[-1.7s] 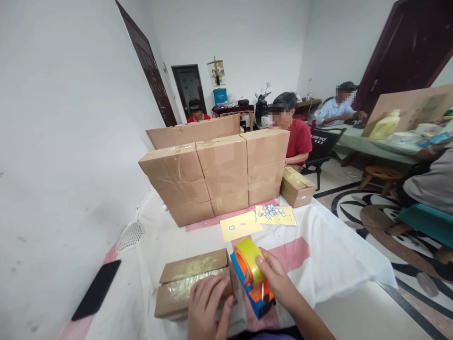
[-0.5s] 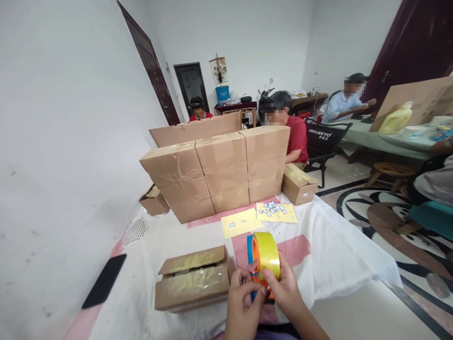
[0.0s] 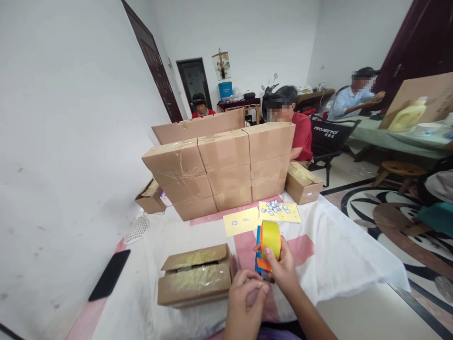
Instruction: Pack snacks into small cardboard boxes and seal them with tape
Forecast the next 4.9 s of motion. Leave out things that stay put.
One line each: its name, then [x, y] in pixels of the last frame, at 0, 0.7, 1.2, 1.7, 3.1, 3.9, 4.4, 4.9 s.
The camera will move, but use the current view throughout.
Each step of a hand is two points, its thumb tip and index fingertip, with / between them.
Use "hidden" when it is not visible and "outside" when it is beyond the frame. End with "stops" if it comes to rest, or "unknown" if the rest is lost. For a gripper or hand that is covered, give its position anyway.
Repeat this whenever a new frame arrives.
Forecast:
orange and blue tape dispenser with yellow roll: [268, 250] [277, 242] [275, 248] [272, 250] [286, 258] [283, 268] [313, 278] [271, 246]
left hand: [264, 285]/[269, 297] [269, 284]/[271, 300] [271, 291]/[271, 306] [272, 297]/[274, 311] [277, 307]/[275, 313] [280, 313]/[278, 318] [264, 316]/[264, 323] [209, 265]/[210, 262]
right hand: [264, 247]/[263, 244] [273, 233]/[278, 230] [277, 230]/[276, 227] [277, 229]/[275, 226] [298, 250]/[282, 248] [299, 250]/[284, 256] [323, 252]/[298, 251] [267, 241]/[265, 235]

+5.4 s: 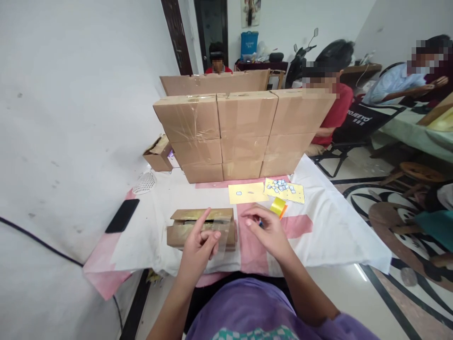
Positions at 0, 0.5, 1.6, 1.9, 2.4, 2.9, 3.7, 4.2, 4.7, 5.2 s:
small blue-edged white label: [239, 193] [239, 193] [239, 193] [239, 193] [239, 193] [239, 193] [239, 193] [240, 191] [240, 218] [236, 229]
strip of clear tape: [222, 241] [212, 236] [204, 216] [205, 216] [203, 216] [206, 220] hidden hidden hidden hidden
left hand: [220, 228]/[208, 210] [210, 237]/[195, 216] [196, 229]/[197, 214] [197, 230]/[198, 215] [195, 229]/[197, 214] [205, 243]/[210, 229] [208, 248]/[214, 242] stops
right hand: [245, 219]/[242, 219] [212, 217]/[217, 227] [208, 210]/[210, 215] [213, 209]/[214, 212] [208, 218]/[209, 221] [215, 214]/[215, 216] [244, 187]/[243, 188] [237, 189]/[240, 190] [243, 217]/[245, 224] [238, 227]/[239, 237]

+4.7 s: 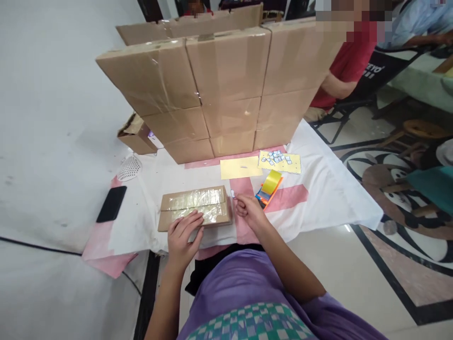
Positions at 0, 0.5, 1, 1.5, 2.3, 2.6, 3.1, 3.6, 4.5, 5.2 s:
small taped cardboard box: [195, 209] [196, 209] [195, 209] [194, 209] [194, 208] [193, 211] [193, 217] [281, 233] [319, 131] [320, 132]
small blue-edged white label: [233, 195] [234, 206] [231, 206] [230, 206] [231, 208] hidden hidden hidden hidden [324, 146]
left hand: [200, 226]/[204, 220] [202, 225]/[203, 222] [201, 225]/[202, 221] [203, 225]/[203, 223] [205, 224]/[204, 223] [206, 225]/[205, 223] [205, 234]/[206, 233] [211, 244]/[210, 244] [199, 229]/[200, 222] unknown
right hand: [235, 194]/[239, 201] [231, 204]/[233, 213] [231, 212]/[226, 204] [230, 215]/[225, 201] [231, 218]/[227, 205] [227, 224]/[225, 204] [224, 239]/[224, 189] [321, 274]/[335, 237] [313, 146]/[347, 137] [291, 215]/[295, 206]

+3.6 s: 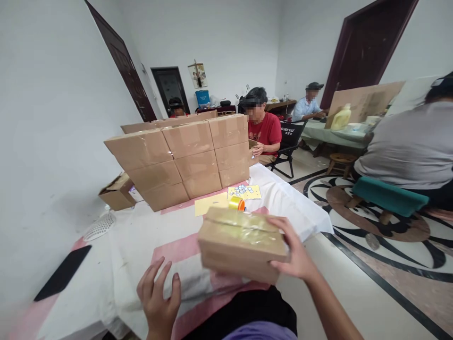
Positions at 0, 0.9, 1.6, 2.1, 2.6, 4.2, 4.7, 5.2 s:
small taped cardboard box: [242, 244] [263, 166] stops
small cardboard box with worn flaps: [118, 193] [118, 193] [114, 191] [111, 189] [136, 253] [196, 238] [185, 233] [169, 225]
white and green squeeze tube: hidden hidden hidden hidden [101, 192] [109, 203] [109, 198] [80, 217]
right hand: [269, 261]/[268, 222] [259, 174]/[277, 165] [258, 233]/[261, 225] [258, 235]/[259, 228] [194, 248]/[197, 221] [201, 253]/[205, 244] unknown

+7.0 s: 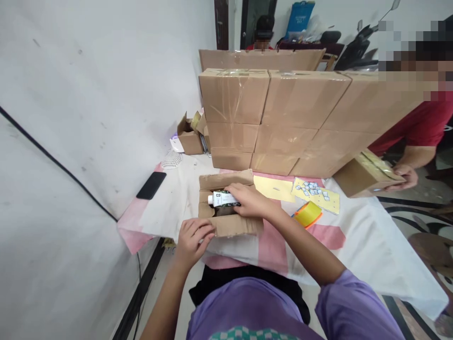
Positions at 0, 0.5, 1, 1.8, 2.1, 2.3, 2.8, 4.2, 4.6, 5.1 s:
orange and blue tape dispenser with yellow roll: [307, 215] [307, 215] [307, 215] [307, 215] [307, 215] [307, 215] [301, 223] [285, 236] [291, 239] [300, 263]
small cardboard box with worn flaps: [229, 205] [231, 210] [231, 207] [231, 200] [233, 204] [232, 204] [236, 207] [233, 217] stops
white and green squeeze tube: [224, 199] [228, 211] [226, 208] hidden hidden hidden hidden hidden hidden hidden
left hand: [210, 231]/[215, 228] [216, 230]/[212, 222] [217, 226]/[214, 215] [208, 206]/[196, 189] [224, 210]/[229, 199] [232, 212]/[235, 202] [236, 217]/[240, 207] [287, 257]/[279, 260] [282, 271]/[269, 272] [292, 289]/[281, 286]
right hand: [236, 206]/[225, 193] [239, 218]/[233, 207] [233, 215]/[230, 203] [265, 190]/[265, 179] [262, 203]/[257, 196] [288, 217]/[284, 208] [307, 221]/[305, 219] [301, 238]/[287, 227] [317, 238]/[302, 229] [330, 257]/[313, 254]

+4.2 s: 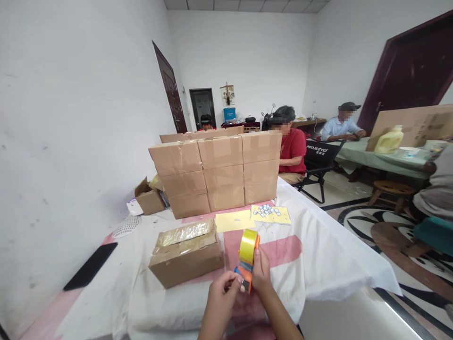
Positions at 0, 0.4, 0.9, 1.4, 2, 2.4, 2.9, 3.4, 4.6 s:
orange and blue tape dispenser with yellow roll: [248, 260] [250, 258] [259, 276] [277, 246] [257, 241] stops
strip of clear tape: hidden hidden hidden [205, 307] [197, 277] [198, 261] [184, 238] stops
left hand: [243, 274]/[244, 287] [245, 297]/[240, 314] [255, 311]/[253, 323] [200, 295]/[196, 290] [198, 285]/[193, 275] [198, 284]/[186, 271] [188, 265]/[185, 247] [192, 264]/[175, 245] [188, 264]/[173, 250]
right hand: [256, 251]/[248, 249] [263, 242]/[256, 243] [272, 253]/[265, 261] [292, 233]/[281, 234] [244, 248]/[246, 240] [203, 251]/[204, 256] [184, 236]/[186, 235] [180, 230]/[183, 232] [190, 232]/[194, 226]

